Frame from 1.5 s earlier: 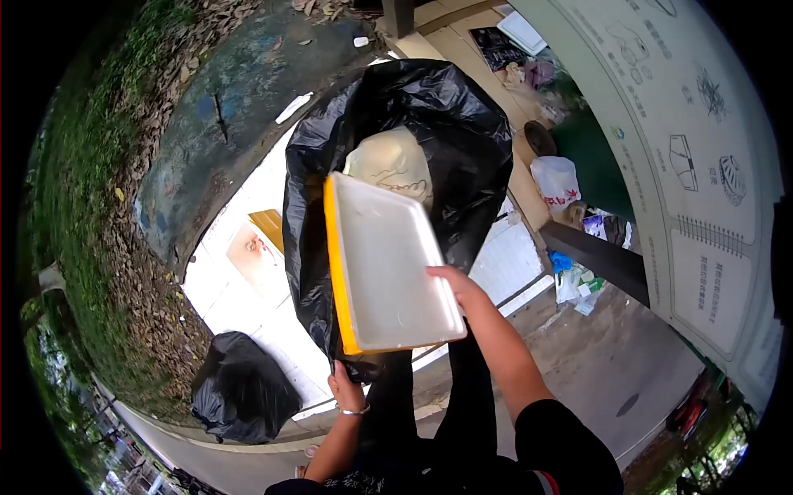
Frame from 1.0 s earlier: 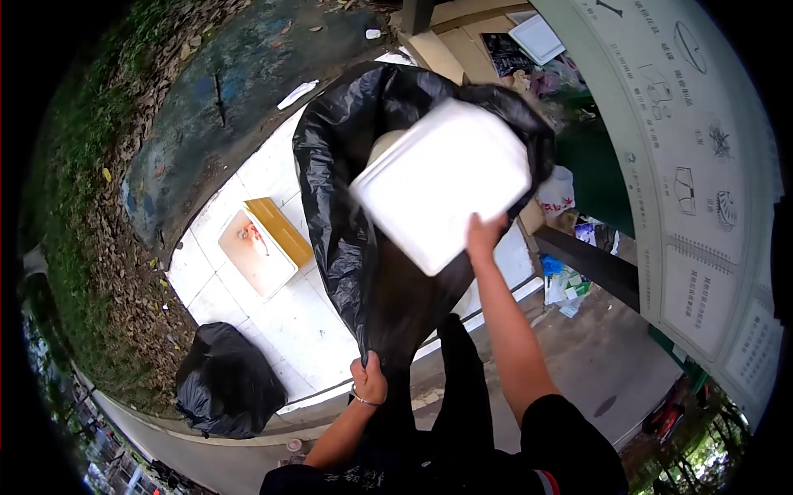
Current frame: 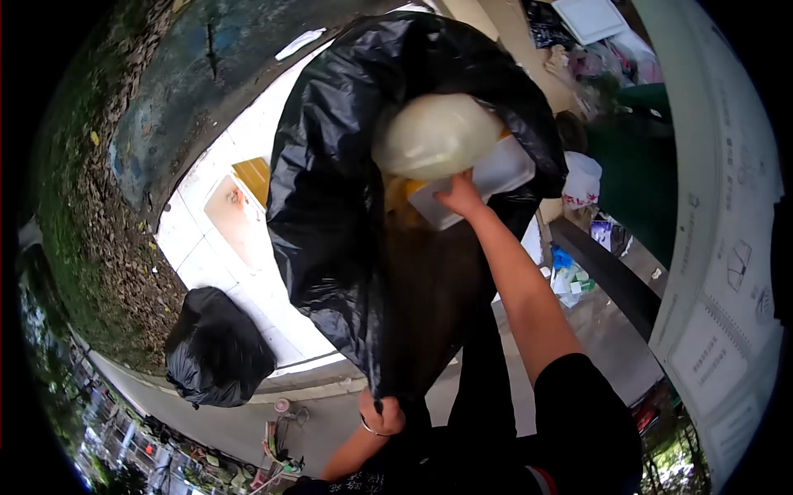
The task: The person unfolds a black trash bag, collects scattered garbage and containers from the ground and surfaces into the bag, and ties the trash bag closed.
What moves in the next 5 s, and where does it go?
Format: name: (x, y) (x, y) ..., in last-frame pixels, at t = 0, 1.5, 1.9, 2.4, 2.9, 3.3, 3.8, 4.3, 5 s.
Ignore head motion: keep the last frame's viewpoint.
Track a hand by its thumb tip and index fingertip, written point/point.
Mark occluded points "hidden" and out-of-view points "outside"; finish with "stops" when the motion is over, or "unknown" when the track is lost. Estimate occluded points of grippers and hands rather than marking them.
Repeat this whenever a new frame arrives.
large black trash bag: (396, 192) (597, 311) stops
white foam lid with yellow rim: (477, 179) (510, 170) stops
small dark bag of white tissues: hidden (648, 266) (648, 266) (648, 266) (648, 266) (637, 270) (635, 270) (617, 277) (650, 329)
bundle of clear, green and blue plastic packaging: hidden (596, 275) (596, 275) (596, 275) (596, 275) (596, 275) (592, 282) (588, 278) (626, 322)
left hand: (390, 397)/(392, 377) (684, 467)/(709, 469) (707, 432)/(719, 442) (671, 408)/(683, 412) (595, 331)/(579, 322) (580, 286)/(570, 282) (574, 292)/(573, 289) (586, 283)/(580, 280) (623, 335)/(618, 329)
right hand: (439, 200)/(446, 165) (545, 451)/(545, 448) (537, 467)/(538, 461) (620, 417)/(620, 413) (633, 310)/(641, 303) (633, 255)/(640, 248) (629, 276)/(635, 269) (598, 294)/(600, 284) (620, 358)/(620, 343)

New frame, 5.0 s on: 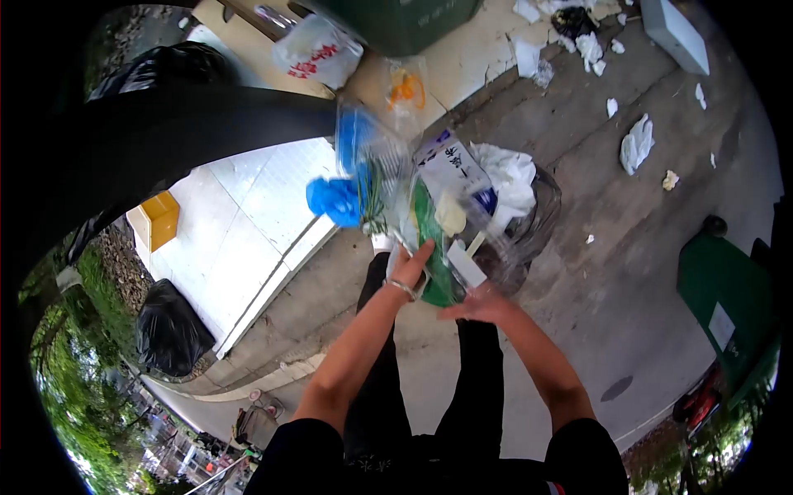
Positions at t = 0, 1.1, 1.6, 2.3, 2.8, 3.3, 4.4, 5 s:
large black trash bag: (155, 74) (155, 74) (155, 74) (155, 74) (48, 191) (49, 201) (91, 142) (115, 124)
small dark bag of white tissues: (514, 204) (105, 358) hidden (55, 170) (58, 186) (67, 154) (57, 130) (115, 123)
bundle of clear, green and blue plastic packaging: (409, 204) (150, 374) (65, 275) (73, 199) (67, 220) hidden (97, 158) (97, 158)
left hand: (431, 242)/(430, 233) (159, 400)/(167, 390) unknown
right hand: (443, 310)/(449, 269) (177, 399)/(179, 386) (68, 292)/(68, 275) (71, 198)/(76, 177) (64, 217)/(68, 202) (79, 161)/(78, 152) (101, 96)/(109, 91) (119, 80)/(132, 73)

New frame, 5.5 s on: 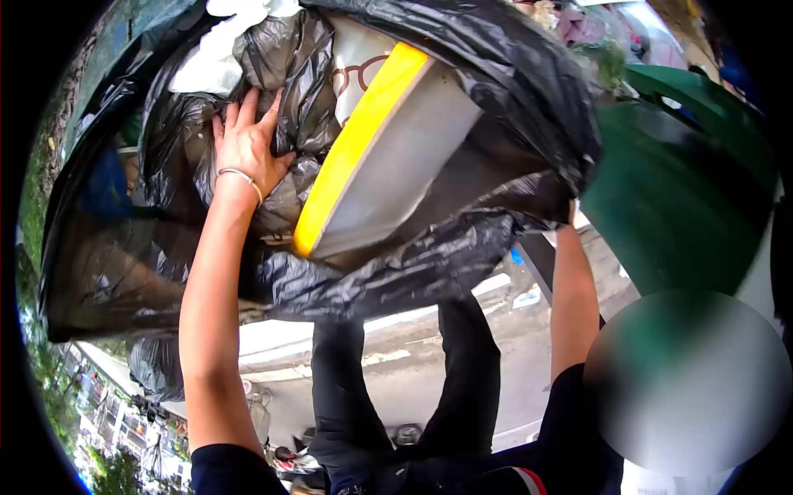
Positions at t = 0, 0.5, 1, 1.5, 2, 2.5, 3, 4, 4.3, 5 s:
large black trash bag: (316, 173) (237, 185) (202, 177) (176, 310) (111, 287) (128, 271) (214, 220) (83, 393) (62, 372) hidden
small dark bag of white tissues: (242, 111) (187, 161) (187, 161) (187, 161) (187, 161) (187, 161) (187, 161) hidden hidden hidden
white plastic bag with red print: hidden (597, 373) outside (190, 384) (141, 446) (141, 446) (141, 446) (141, 446) (141, 446) hidden
left hand: (277, 153)/(278, 97) (294, 420)/(277, 388) (201, 343)/(207, 350) outside (141, 483)/(155, 483) (173, 477)/(181, 470) (201, 419)/(200, 395) unknown
right hand: (548, 197)/(558, 191) (629, 465)/(638, 456) unknown

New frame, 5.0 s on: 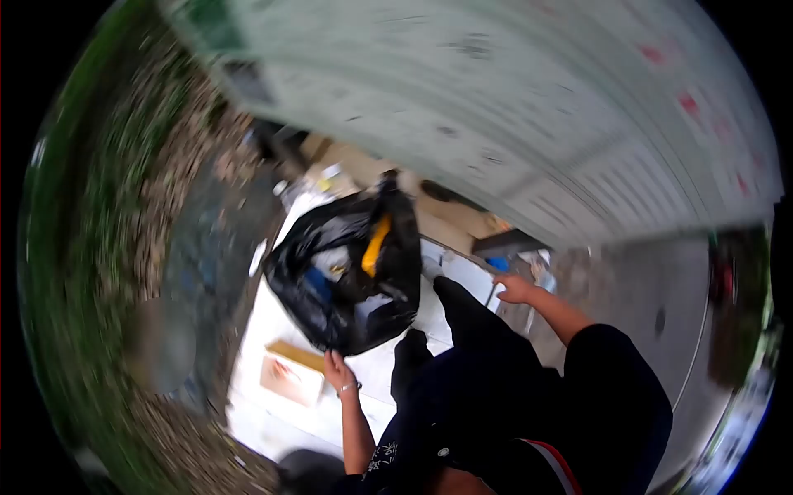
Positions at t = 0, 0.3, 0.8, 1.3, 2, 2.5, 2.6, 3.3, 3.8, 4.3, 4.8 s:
large black trash bag: (347, 270) (396, 253) (714, 229) stops
black bag stuffed with white foam and paper: hidden hidden (670, 109) (670, 109) (670, 109) (644, 80) (633, 77) (661, 104) (660, 97) (706, 110) (733, 172)
clear plastic bag with pink contents: hidden hidden (634, 162) (647, 150) (671, 149) (651, 140) (642, 140) (654, 146) (662, 151) (702, 161) (712, 214)
left hand: (334, 354)/(332, 351) (360, 331)/(358, 333) (739, 194)/(750, 169) unknown
right hand: (498, 296)/(494, 282) (567, 339)/(569, 338) (624, 232)/(634, 228) (670, 154)/(674, 149) (664, 143)/(662, 136) (632, 118)/(640, 108) (626, 112)/(629, 106) (666, 146)/(668, 139) (679, 124)/(676, 118) (729, 143)/(728, 135) (749, 199)/(751, 190)

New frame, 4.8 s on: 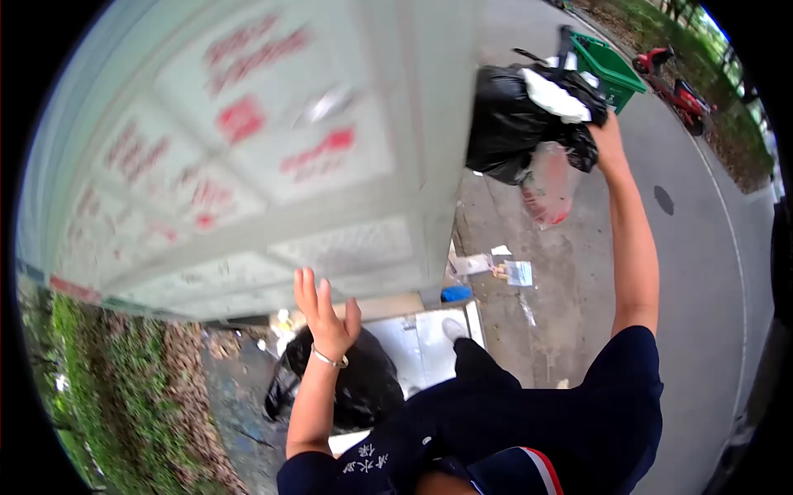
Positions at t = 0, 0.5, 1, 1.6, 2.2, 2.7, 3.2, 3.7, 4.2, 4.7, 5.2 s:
large black trash bag: (341, 377) (341, 377) (350, 387) (353, 413) (353, 397) (355, 390) (352, 389) (352, 391) (353, 382) (359, 374) (368, 375)
black bag stuffed with white foam and paper: (520, 118) (461, 371) (404, 414) (292, 472) (337, 425) (310, 438) (312, 415) stops
clear plastic bag with pink contents: (548, 186) (491, 391) (414, 428) outside hidden hidden (336, 418) (329, 415) (321, 412) (313, 408) (313, 408)
left hand: (352, 300)/(327, 279) (340, 449)/(317, 455) (336, 455)/(337, 455) outside/(372, 491) outside/(351, 494) (330, 481)/(337, 481) (314, 457)/(317, 462) (322, 460)/(326, 462) (320, 430)/(313, 429) (310, 455)/(309, 446) (313, 468)/(318, 462)
right hand: (583, 118)/(580, 96) (505, 388)/(513, 370) (433, 433)/(433, 430) (330, 494)/(325, 491) (357, 408)/(349, 402) (327, 436)/(319, 435) (340, 432)/(335, 431) (319, 459)/(310, 459) (311, 449)/(307, 448) (308, 363)/(308, 361) (331, 367)/(326, 345)

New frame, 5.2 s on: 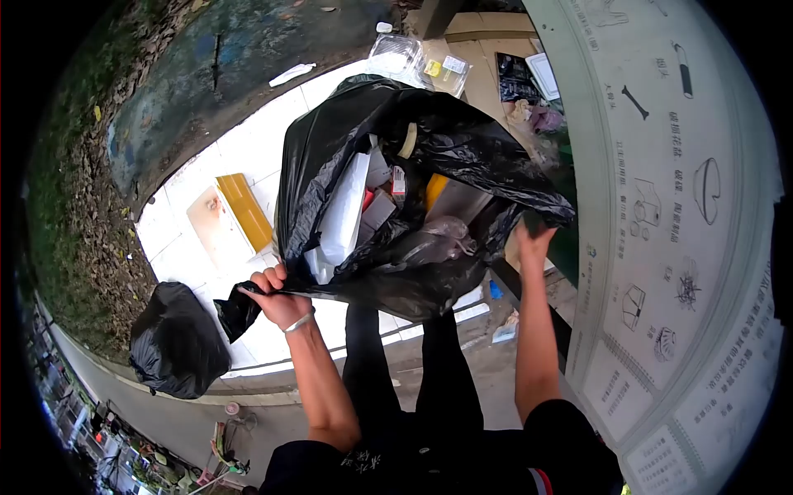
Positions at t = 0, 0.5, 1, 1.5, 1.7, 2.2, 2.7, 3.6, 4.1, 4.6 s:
large black trash bag: (409, 198) (381, 196) (387, 154) (397, 151) (392, 159) (396, 171) (403, 185) (397, 177) (366, 195) (353, 204)
left hand: (239, 286)/(265, 291) (339, 278)/(334, 275) (433, 206)/(443, 192) (443, 223)/(454, 206) (445, 219)/(449, 202) (437, 193)/(437, 194) (446, 230)/(424, 257) (420, 256)/(441, 240) (410, 257)/(414, 273) (363, 245)/(375, 255)
right hand: (516, 233)/(554, 217) (520, 195)/(500, 208) (402, 233)/(390, 222) (402, 207)/(395, 190) (414, 216)/(403, 194) (461, 195)/(449, 186) (450, 255)/(451, 273) (455, 213)/(451, 209) (475, 189)/(474, 196) (459, 166)/(461, 177)

